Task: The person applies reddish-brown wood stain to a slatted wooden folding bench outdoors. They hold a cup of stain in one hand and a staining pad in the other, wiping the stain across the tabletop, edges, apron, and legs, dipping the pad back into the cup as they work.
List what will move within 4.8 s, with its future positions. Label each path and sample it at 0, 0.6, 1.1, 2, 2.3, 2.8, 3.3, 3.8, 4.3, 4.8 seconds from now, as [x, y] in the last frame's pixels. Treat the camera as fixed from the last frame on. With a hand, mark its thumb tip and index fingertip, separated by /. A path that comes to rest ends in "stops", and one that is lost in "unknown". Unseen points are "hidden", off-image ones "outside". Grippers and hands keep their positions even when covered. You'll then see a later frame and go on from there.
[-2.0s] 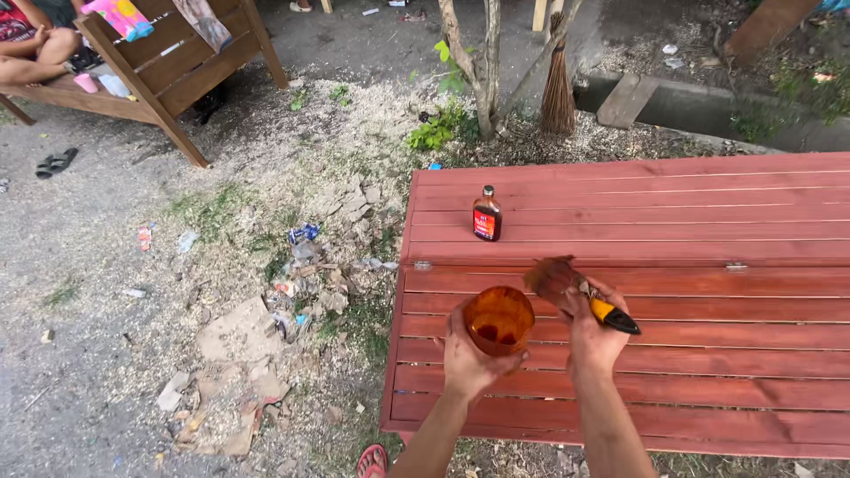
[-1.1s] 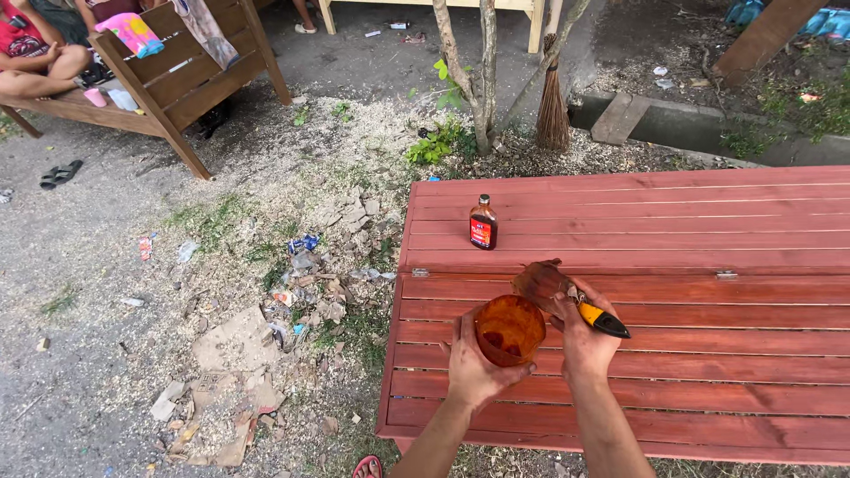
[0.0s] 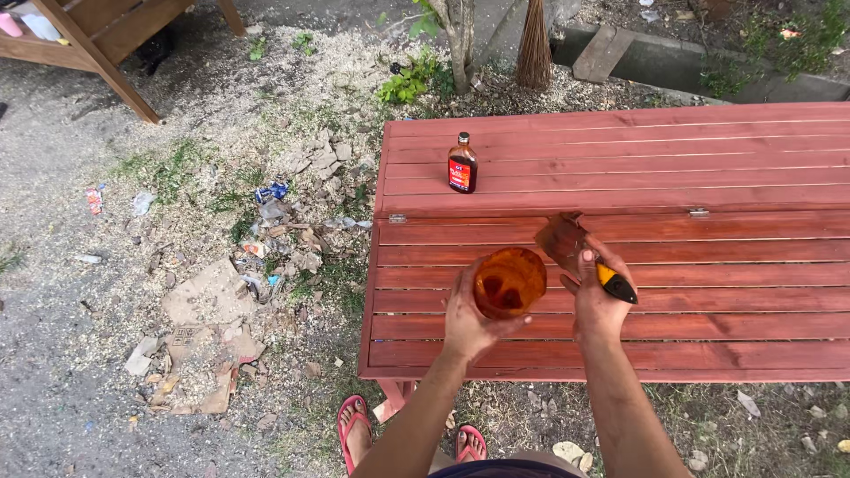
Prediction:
amber plastic stain cup: [509, 281] [467, 289] [439, 282] [343, 275] [335, 251] [332, 192] [353, 200] [341, 232] [371, 288] [393, 306]
cloth-wrapped brush with yellow and black handle: [584, 258] [572, 272] [548, 265] [462, 283] [448, 262] [447, 234] [428, 302] [338, 428] [371, 433] [390, 405]
left hand: [529, 321]/[483, 259] [489, 325]/[444, 268] [461, 317]/[418, 260] [358, 317]/[325, 252] [347, 288]/[323, 229] [337, 225]/[323, 170] [343, 231]/[352, 178] [324, 257]/[354, 218] [348, 309]/[385, 274] [376, 326]/[404, 287]
right hand: [587, 251]/[590, 238] [578, 262]/[588, 254] [551, 253]/[553, 251] [466, 272]/[475, 271] [450, 251]/[463, 251] [442, 225]/[467, 229] [430, 293]/[449, 310] [353, 423]/[358, 448] [382, 438]/[401, 440] [393, 400]/[406, 410]

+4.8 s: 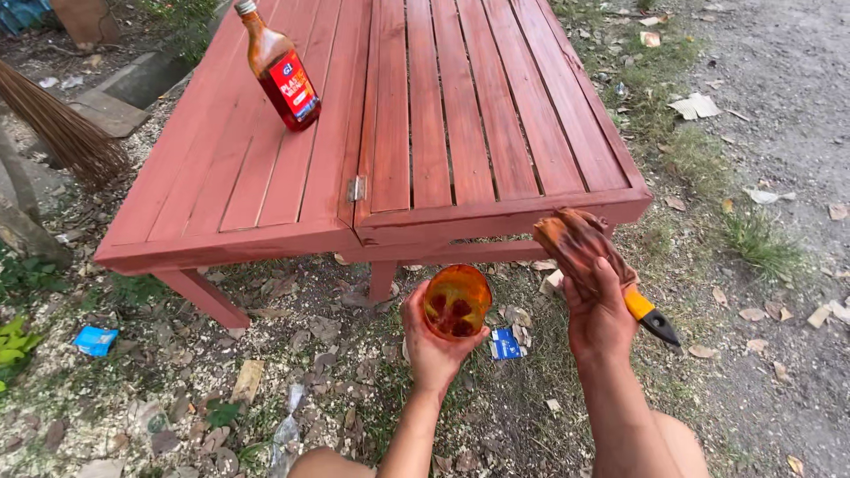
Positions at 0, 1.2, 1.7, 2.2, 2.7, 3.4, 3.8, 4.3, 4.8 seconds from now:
amber plastic stain cup: [456, 301] [465, 290] [468, 304] [451, 285] [446, 281] [453, 280] [435, 301] [446, 286] [437, 296]
cloth-wrapped brush with yellow and black handle: [606, 274] [501, 306] [517, 317] [540, 311] [512, 257] [576, 261] [540, 262] [550, 249] [468, 261]
left hand: [488, 330]/[427, 284] [491, 320]/[459, 276] [483, 327]/[443, 281] [492, 307]/[436, 270] [478, 298]/[418, 277] [484, 302]/[433, 269] [467, 320]/[414, 290] [474, 310]/[422, 275] [470, 317]/[420, 282]
right hand: [601, 264]/[605, 251] [493, 325]/[478, 286] [507, 338]/[487, 301] [517, 316]/[520, 284] [489, 261]/[496, 233] [560, 259]/[569, 242] [529, 253]/[529, 239] [537, 246]/[538, 230] [464, 262]/[458, 240]

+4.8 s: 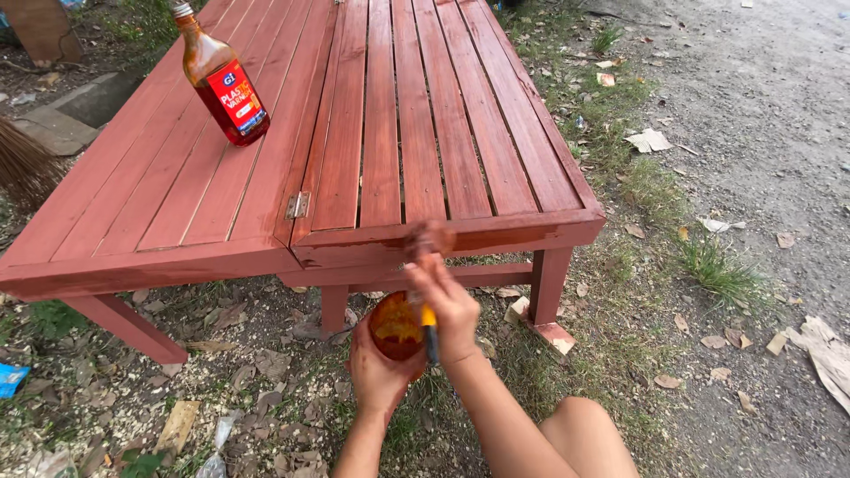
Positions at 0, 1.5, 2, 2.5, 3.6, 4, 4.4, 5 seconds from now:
amber plastic stain cup: [396, 325] [446, 318] [444, 314] [437, 311] [370, 327] [396, 316] [369, 326] [318, 346]
cloth-wrapped brush with yellow and black handle: [428, 287] [640, 280] [548, 291] [538, 292] [613, 286] [540, 305] [504, 294] [386, 292]
left hand: [431, 347]/[378, 310] [478, 349]/[434, 304] [472, 345]/[424, 299] [470, 340]/[421, 297] [409, 350]/[358, 314] [431, 339]/[375, 304] [403, 347]/[347, 317] [355, 360]/[290, 341]
right hand: [423, 289]/[416, 265] [624, 269]/[634, 257] [539, 290]/[535, 278] [535, 291]/[530, 279] [588, 273]/[602, 261] [540, 289]/[542, 281] [492, 282]/[498, 270] [379, 308]/[365, 288]

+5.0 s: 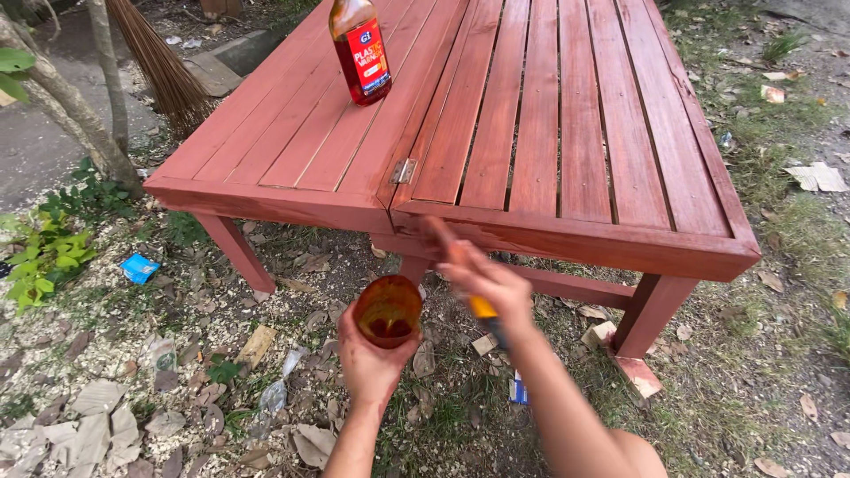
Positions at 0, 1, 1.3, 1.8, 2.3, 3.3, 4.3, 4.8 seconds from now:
amber plastic stain cup: [388, 311] [385, 303] [380, 305] [385, 296] [395, 301] [445, 288] [389, 313] [350, 314]
cloth-wrapped brush with yellow and black handle: [465, 276] [532, 290] [440, 281] [607, 310] [488, 291] [632, 307] [496, 265] [373, 256]
left hand: [419, 334]/[364, 299] [416, 325]/[359, 292] [415, 324]/[355, 294] [416, 318]/[358, 284] [424, 323]/[370, 289] [476, 316]/[424, 271] [422, 338]/[367, 298] [386, 330]/[328, 302]
right hand: [454, 291]/[445, 268] [523, 280]/[521, 268] [445, 279]/[427, 265] [588, 293]/[589, 285] [481, 282]/[481, 261] [617, 297]/[624, 280] [485, 262]/[486, 242] [367, 265]/[357, 238]

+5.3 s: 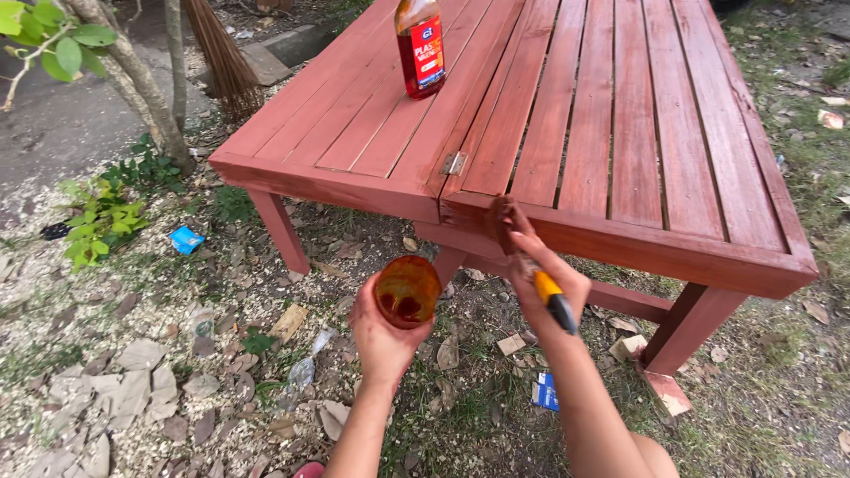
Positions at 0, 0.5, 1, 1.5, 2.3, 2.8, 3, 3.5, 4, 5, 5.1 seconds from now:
amber plastic stain cup: [406, 292] [422, 291] [418, 293] [418, 294] [421, 287] [427, 285] [425, 288] [430, 286] [413, 287] [404, 297] [405, 295]
cloth-wrapped brush with yellow and black handle: [530, 262] [474, 295] [461, 298] [506, 310] [533, 277] [495, 263] [532, 272] [579, 285] [487, 259] [473, 269] [467, 265]
left hand: [432, 319]/[382, 273] [439, 315]/[395, 266] [427, 314]/[393, 269] [442, 321]/[398, 276] [448, 315]/[397, 273] [456, 311]/[404, 270] [454, 313]/[401, 272] [458, 313]/[407, 269] [444, 314]/[391, 275] [434, 322]/[380, 283] [436, 320]/[382, 282]
right hand: [508, 260]/[515, 235] [457, 313]/[445, 270] [451, 322]/[428, 278] [486, 322]/[467, 288] [521, 279]/[507, 254] [492, 261]/[477, 240] [514, 259]/[511, 243] [557, 268]/[561, 251] [482, 257]/[476, 235] [475, 270]/[458, 252] [470, 264]/[451, 248]

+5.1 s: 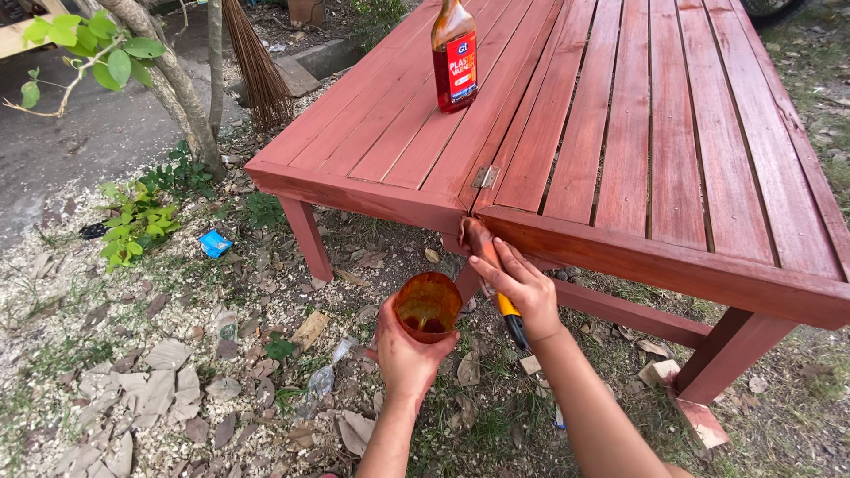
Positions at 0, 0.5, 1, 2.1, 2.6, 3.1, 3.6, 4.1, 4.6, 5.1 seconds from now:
amber plastic stain cup: [428, 307] [483, 299] [486, 313] [501, 302] [588, 326] [579, 336] [502, 325] [449, 325] [419, 338] [434, 325]
cloth-wrapped brush with yellow and black handle: [493, 279] [643, 329] [748, 366] [579, 295] [787, 350] outside [638, 310] [540, 276] [442, 254] [473, 267]
left hand: [458, 334]/[405, 293] [510, 333]/[460, 280] [512, 345]/[465, 292] [528, 335]/[481, 283] [616, 369]/[568, 304] [610, 378]/[563, 315] [531, 360]/[483, 308] [478, 354]/[428, 310] [459, 350]/[411, 315] [465, 350]/[415, 311]
right hand: [495, 278]/[477, 261] [640, 327]/[624, 303] [728, 339]/[751, 331] [570, 291]/[574, 265] [760, 336]/[782, 314] [833, 380]/outside [626, 304]/[656, 284] [523, 280]/[535, 250] [438, 259]/[435, 227] [460, 272]/[461, 243]

